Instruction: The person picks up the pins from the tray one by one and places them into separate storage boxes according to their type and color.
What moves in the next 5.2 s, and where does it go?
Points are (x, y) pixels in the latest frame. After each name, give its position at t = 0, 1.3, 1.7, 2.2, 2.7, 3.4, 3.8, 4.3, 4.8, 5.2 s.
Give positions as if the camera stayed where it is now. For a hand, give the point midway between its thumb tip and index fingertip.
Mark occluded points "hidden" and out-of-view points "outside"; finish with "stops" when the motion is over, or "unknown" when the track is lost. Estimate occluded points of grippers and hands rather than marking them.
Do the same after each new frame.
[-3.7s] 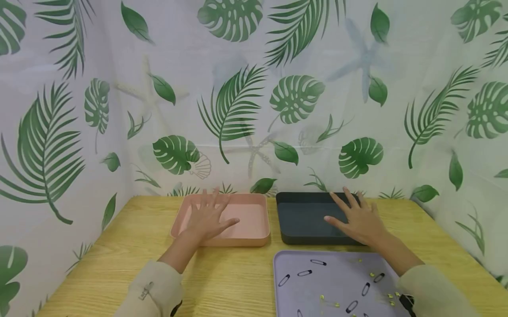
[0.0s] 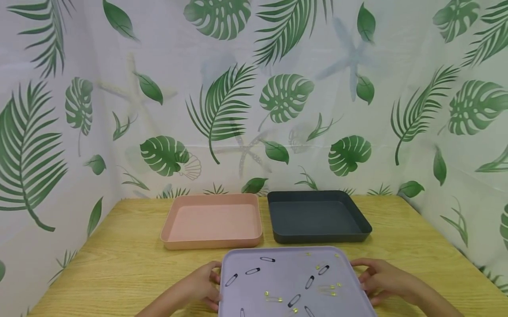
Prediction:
lavender plastic tray: (294, 287) (269, 289) stops
black safety pin: (310, 282) (286, 283) stops
black safety pin: (324, 269) (301, 270) stops
black safety pin: (294, 300) (269, 301) stops
left hand: (233, 273) (210, 273) (209, 274) (209, 274) (208, 268) (181, 208) (178, 217) (179, 226) stops
right hand: (356, 267) (334, 268) (333, 268) unknown

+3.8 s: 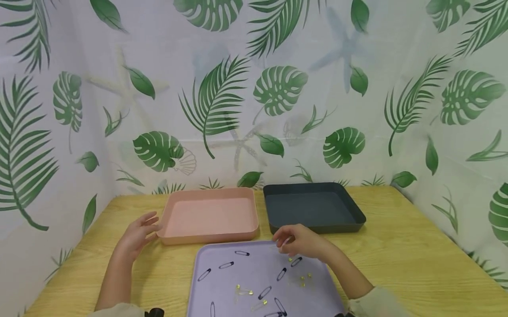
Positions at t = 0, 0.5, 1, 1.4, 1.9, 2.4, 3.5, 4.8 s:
black safety pin: (281, 275) (281, 275) (281, 275) (280, 274) (279, 272) (279, 270) (265, 242) (231, 206)
left hand: (174, 213) (176, 221) stops
right hand: (283, 238) (282, 253) (286, 260) (287, 261) (288, 261) (288, 259) (275, 234) (243, 200)

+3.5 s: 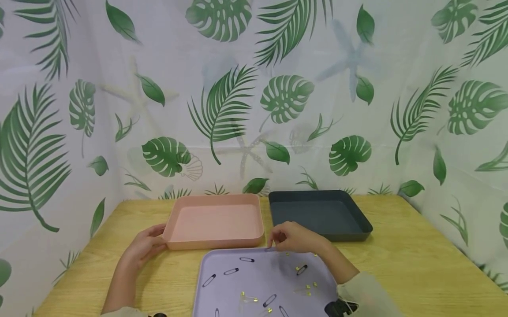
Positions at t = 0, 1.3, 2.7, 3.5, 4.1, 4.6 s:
black safety pin: (271, 248) (237, 211) (230, 225) stops
right hand: (280, 241) (248, 206) (241, 210) (272, 212) (298, 237) (307, 253)

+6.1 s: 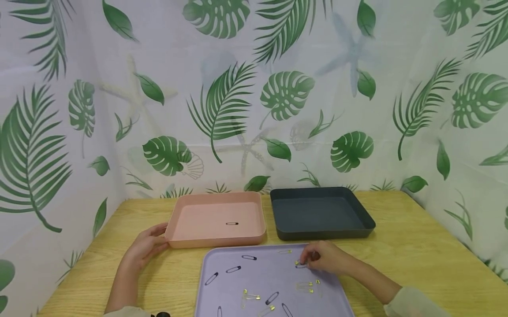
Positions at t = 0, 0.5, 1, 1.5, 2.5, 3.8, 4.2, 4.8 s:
black safety pin: (302, 266) (302, 265) (301, 262) (296, 255) (272, 228) (242, 215) stops
right hand: (308, 255) (307, 255) (307, 254) (303, 246) (281, 222) (253, 211) stops

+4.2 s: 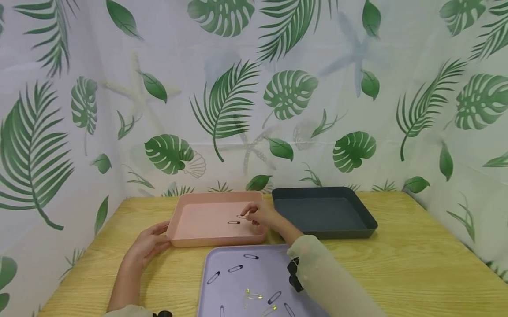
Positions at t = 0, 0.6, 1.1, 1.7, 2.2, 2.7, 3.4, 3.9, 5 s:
black safety pin: (242, 216) (242, 216) (244, 222) (244, 235) stops
right hand: (253, 212) (253, 212) (253, 213) (256, 211) (274, 216) (285, 250) (285, 282) (284, 283) (284, 278)

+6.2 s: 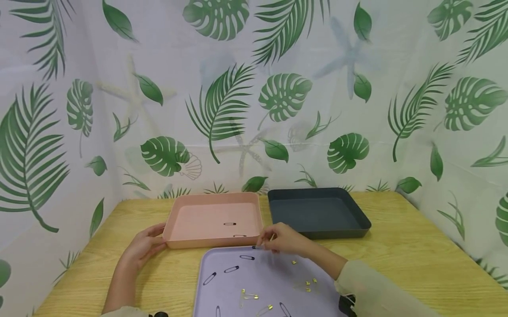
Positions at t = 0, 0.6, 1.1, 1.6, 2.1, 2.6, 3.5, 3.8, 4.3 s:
black safety pin: (257, 247) (249, 229) (246, 218) (248, 214) (247, 215) (247, 215) (251, 222) stops
right hand: (269, 239) (262, 224) (257, 213) (259, 210) (258, 210) (258, 210) (261, 214) (267, 235) (285, 270)

